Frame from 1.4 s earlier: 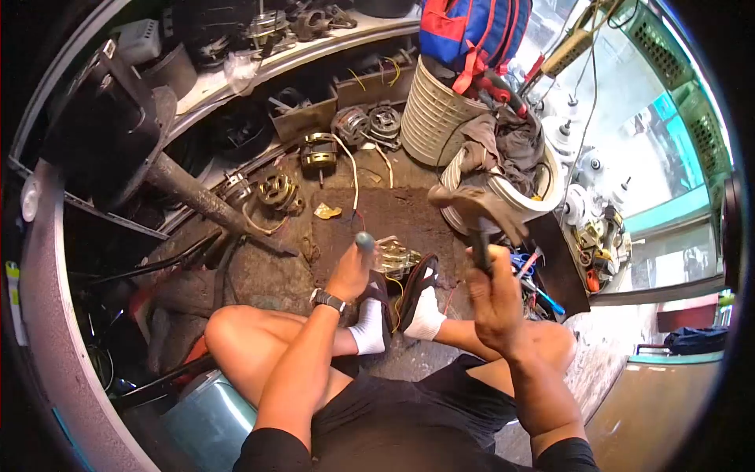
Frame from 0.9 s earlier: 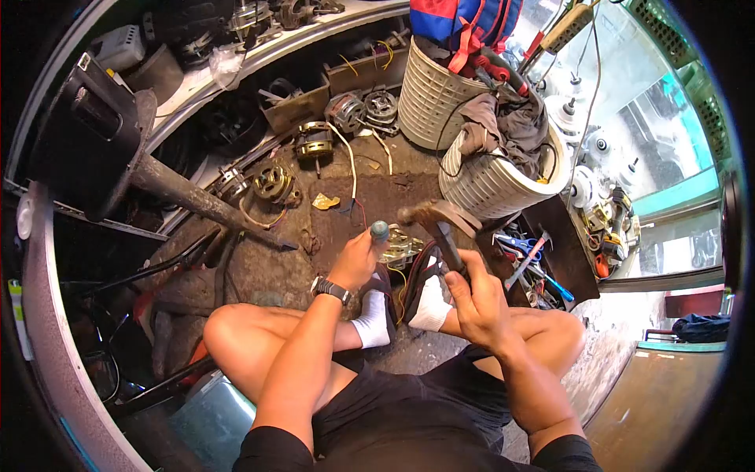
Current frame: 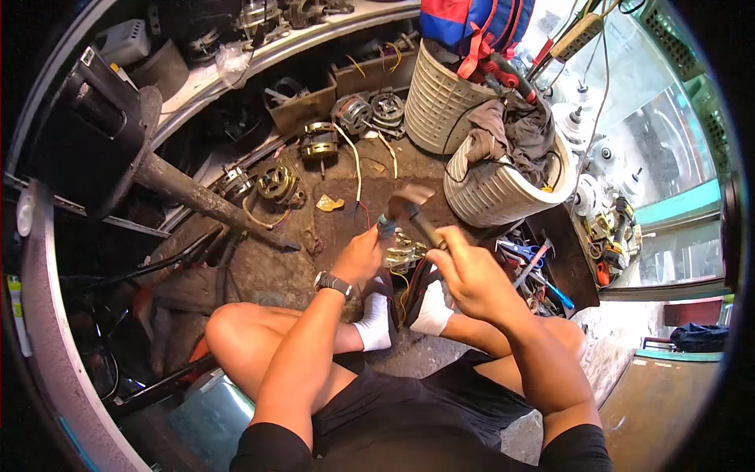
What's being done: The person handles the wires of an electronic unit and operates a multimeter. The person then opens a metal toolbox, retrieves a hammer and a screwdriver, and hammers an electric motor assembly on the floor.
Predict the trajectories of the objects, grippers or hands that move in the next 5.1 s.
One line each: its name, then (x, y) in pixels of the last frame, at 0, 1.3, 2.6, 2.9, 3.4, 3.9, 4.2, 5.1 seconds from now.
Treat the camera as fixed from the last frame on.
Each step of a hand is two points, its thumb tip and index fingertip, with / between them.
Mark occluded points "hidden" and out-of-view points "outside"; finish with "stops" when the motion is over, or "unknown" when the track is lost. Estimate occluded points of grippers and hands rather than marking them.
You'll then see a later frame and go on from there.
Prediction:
claw hammer with dark handle: (422, 224) (441, 263) (459, 269) (431, 230) (478, 210) (473, 267) (430, 244) (468, 269)
screwdriver with grey-green handle: (385, 229) (391, 248) (380, 238) (380, 238) (384, 234) (378, 236) (388, 246) (359, 242)
left hand: (382, 241)/(386, 232) (392, 256)/(395, 244) (386, 248)/(385, 238) (385, 251)/(389, 234) (385, 244)/(385, 233) (385, 248)/(385, 237) (388, 255)/(392, 236) (369, 249)/(367, 240)
right hand: (434, 254)/(441, 243) (443, 296)/(449, 279) (461, 296)/(464, 277) (445, 258)/(451, 249) (471, 254)/(476, 241) (468, 293)/(469, 281) (437, 273)/(440, 254) (465, 300)/(464, 291)

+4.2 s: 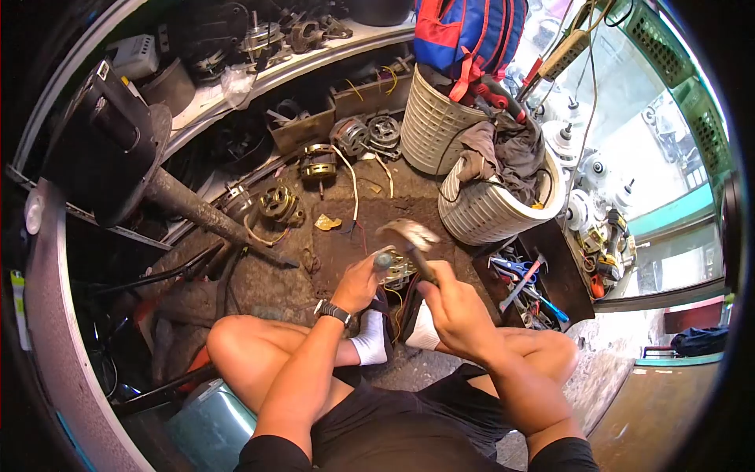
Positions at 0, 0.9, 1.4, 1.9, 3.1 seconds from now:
claw hammer with dark handle: (419, 260) (455, 283) (426, 282) (388, 283) (422, 292)
screwdriver with grey-green handle: (382, 263) (354, 259) (360, 266) (365, 270) (357, 267)
left hand: (382, 271)/(386, 253) (364, 266)/(362, 257) (369, 272)/(368, 265) (371, 277)/(370, 263) (365, 271)/(364, 265)
right hand: (426, 286)/(428, 269) (453, 311)/(452, 303) (427, 307)/(428, 300) (394, 303)/(403, 290) (421, 319)/(425, 301)

